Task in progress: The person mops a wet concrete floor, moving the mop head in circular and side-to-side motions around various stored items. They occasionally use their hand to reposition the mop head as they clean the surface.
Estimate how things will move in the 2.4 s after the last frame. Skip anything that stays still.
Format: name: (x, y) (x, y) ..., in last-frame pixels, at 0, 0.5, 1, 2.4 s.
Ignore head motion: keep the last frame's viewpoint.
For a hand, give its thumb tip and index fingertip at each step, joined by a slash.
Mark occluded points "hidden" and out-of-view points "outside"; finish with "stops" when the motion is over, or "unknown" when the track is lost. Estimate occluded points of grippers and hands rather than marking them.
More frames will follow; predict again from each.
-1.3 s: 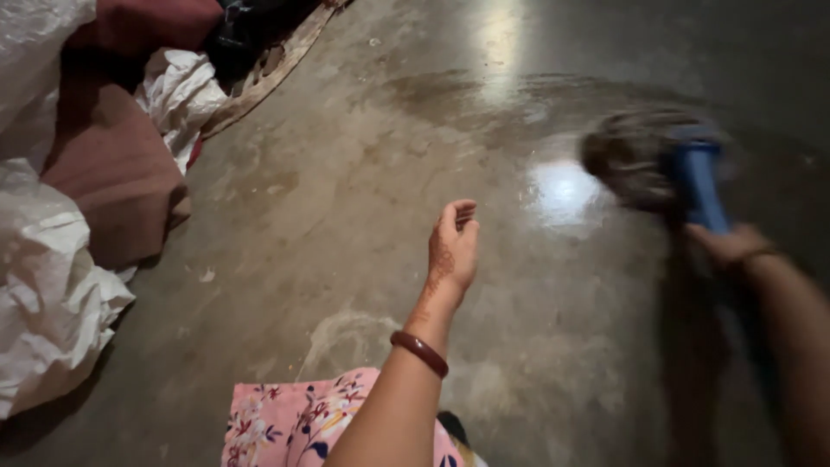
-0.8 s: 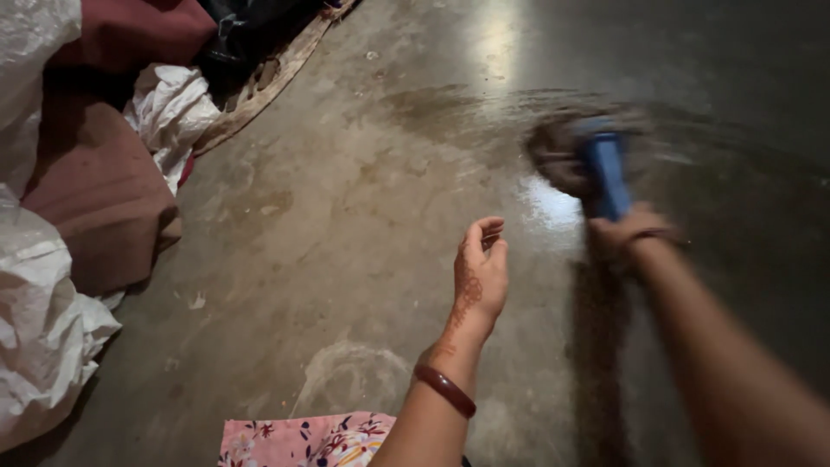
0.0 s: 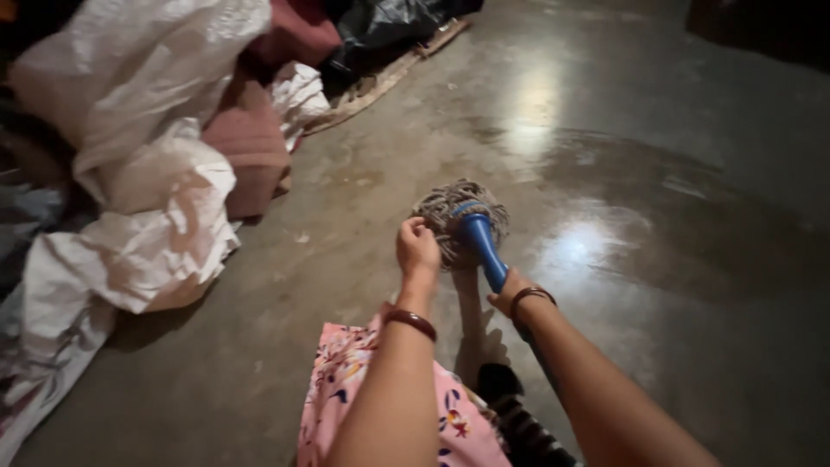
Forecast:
blue-handled string mop: (481, 241) (405, 316) (444, 253) (406, 318)
left hand: (426, 226)/(422, 216) (408, 253)/(398, 241) (373, 284)/(364, 267) outside
right hand: (489, 294)/(510, 274) (455, 337)/(478, 310) (450, 308)/(473, 291) (443, 374)/(461, 356)

